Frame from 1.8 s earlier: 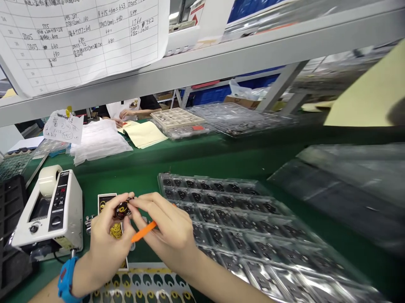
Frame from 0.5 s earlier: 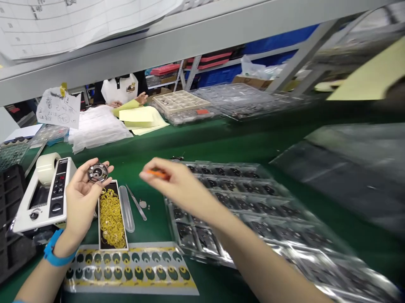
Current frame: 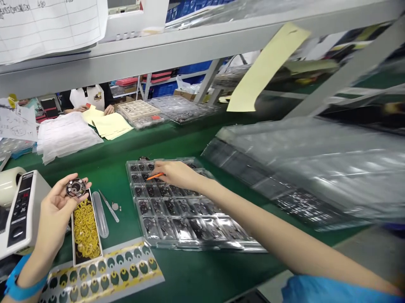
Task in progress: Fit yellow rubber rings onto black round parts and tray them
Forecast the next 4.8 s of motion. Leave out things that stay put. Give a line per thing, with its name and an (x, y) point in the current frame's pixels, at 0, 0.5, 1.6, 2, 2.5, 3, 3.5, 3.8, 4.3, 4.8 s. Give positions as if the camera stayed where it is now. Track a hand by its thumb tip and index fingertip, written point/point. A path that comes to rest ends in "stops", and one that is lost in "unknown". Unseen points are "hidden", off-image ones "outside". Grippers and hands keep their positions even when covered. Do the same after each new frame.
orange plastic stick: (155, 177) (139, 167) (110, 186) (102, 195) (101, 189) (114, 223) (113, 216) (112, 218) (109, 210) (109, 207)
black round part: (76, 188) (84, 191) (89, 197) (87, 197) (90, 199) (82, 200) (86, 205) (86, 206) (83, 200) (79, 204)
left hand: (84, 190)/(77, 176) (85, 194)/(85, 177) (92, 203)/(92, 183) (90, 195)/(88, 189) (92, 197)/(92, 191) (90, 198)/(80, 201) (88, 204)/(89, 192) (87, 206)/(89, 193) (90, 199)/(87, 193) (88, 196)/(83, 198)
right hand: (159, 175)/(153, 179) (132, 169)/(128, 175) (95, 189)/(96, 197) (96, 193)/(98, 198) (95, 191)/(102, 201) (94, 207)/(86, 208) (94, 199)/(89, 201) (94, 205)/(86, 205) (93, 197)/(89, 198) (89, 195)/(92, 203)

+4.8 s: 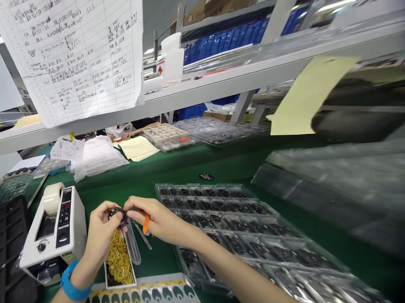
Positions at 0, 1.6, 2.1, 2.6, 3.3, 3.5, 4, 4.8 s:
orange plastic stick: (146, 224) (169, 211) (168, 206) (167, 201) (148, 208) (147, 209) (145, 209) (149, 218)
black round part: (118, 217) (132, 206) (136, 204) (141, 200) (130, 218) (129, 218) (128, 218) (126, 229)
left hand: (126, 211)/(120, 213) (117, 261)/(113, 249) (46, 273)/(53, 287) (66, 254)/(68, 267) (124, 218)/(123, 233) (124, 218)/(122, 234) (123, 218)/(122, 233) (124, 219)/(131, 217)
right hand: (128, 210)/(130, 218) (137, 212)/(143, 217) unknown

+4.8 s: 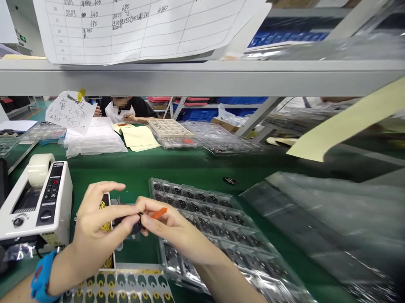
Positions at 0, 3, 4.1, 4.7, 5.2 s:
orange plastic stick: (159, 214) (228, 244) (180, 224) (149, 244) (220, 235)
black round part: (128, 222) (155, 168) stops
black round part: hidden (94, 206) (120, 192) (118, 193) (117, 197)
left hand: (126, 209)/(137, 210) (88, 205)/(94, 189) (119, 194)/(117, 177) (118, 193)/(116, 178) (126, 201)/(121, 187)
right hand: (139, 212)/(140, 223) (192, 227)/(163, 233) (145, 204)/(141, 205) (134, 221)/(120, 211) (162, 200)/(154, 202)

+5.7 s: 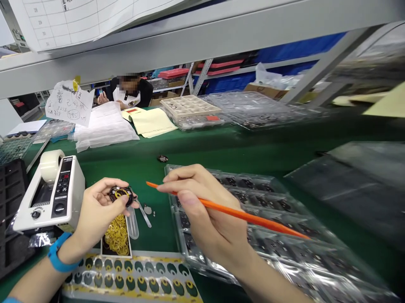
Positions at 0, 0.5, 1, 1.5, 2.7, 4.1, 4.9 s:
orange plastic stick: (225, 210) (150, 222) (155, 204) (138, 191) (207, 195) (160, 186) (155, 189)
black round part: (121, 195) (125, 195) (130, 197) (104, 175) (107, 182) (132, 194) (133, 196)
left hand: (134, 195)/(127, 188) (134, 200)/(130, 183) (135, 206)/(137, 184) (111, 180)/(103, 167) (99, 174)/(106, 172) (135, 200)/(137, 178) (136, 202)/(138, 185)
right hand: (180, 188)/(160, 194) (140, 196)/(133, 199) (141, 193)/(139, 202) (126, 200)/(135, 206) (203, 197)/(199, 202) (140, 190)/(142, 201) (144, 192)/(142, 200)

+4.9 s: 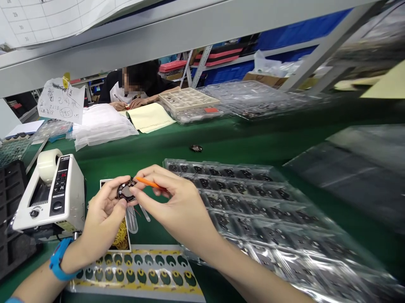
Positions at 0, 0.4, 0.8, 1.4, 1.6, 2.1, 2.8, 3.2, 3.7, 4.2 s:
orange plastic stick: (149, 183) (142, 186) (140, 190) (142, 199) (159, 242) (151, 213) (150, 222) (166, 214) (161, 227) (155, 231)
black round part: (127, 191) (125, 191) (123, 190) (117, 185) (116, 188) (121, 194) (120, 198) (116, 193) (117, 206) (115, 202)
left hand: (130, 197)/(131, 180) (130, 192)/(130, 182) (128, 189)/(125, 180) (122, 186)/(123, 186) (119, 186)/(110, 188) (126, 194)/(121, 182) (122, 199)/(125, 187) (122, 187)/(116, 188) (125, 207)/(118, 207) (122, 202)/(117, 204)
right hand: (137, 186)/(136, 195) (135, 187)/(134, 195) (133, 187)/(135, 195) (131, 192)/(131, 190) (133, 212)/(127, 213) (133, 192)/(126, 191) (132, 199)/(124, 195) (142, 187)/(140, 182) (135, 200)/(134, 211) (133, 200)/(134, 212)

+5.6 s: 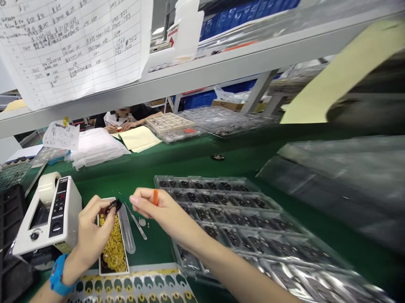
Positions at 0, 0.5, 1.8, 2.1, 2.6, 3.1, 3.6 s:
orange plastic stick: (155, 198) (145, 217) (188, 174) (158, 180) (148, 193) (148, 196) (149, 191)
black round part: (113, 207) (113, 214) (153, 177) (141, 194) (134, 206) (133, 207) (132, 200)
left hand: (111, 206)/(116, 210) (105, 219)/(117, 208) (66, 243)/(62, 254) (115, 212)/(111, 229) (128, 206)/(126, 221) (127, 206)/(125, 221) (109, 195)/(107, 200)
right hand: (125, 195)/(141, 213) (120, 209)/(126, 219) (161, 181)/(160, 187) (149, 191)/(148, 196) (141, 200)/(146, 210) (138, 202)/(146, 212) (138, 196)/(147, 209)

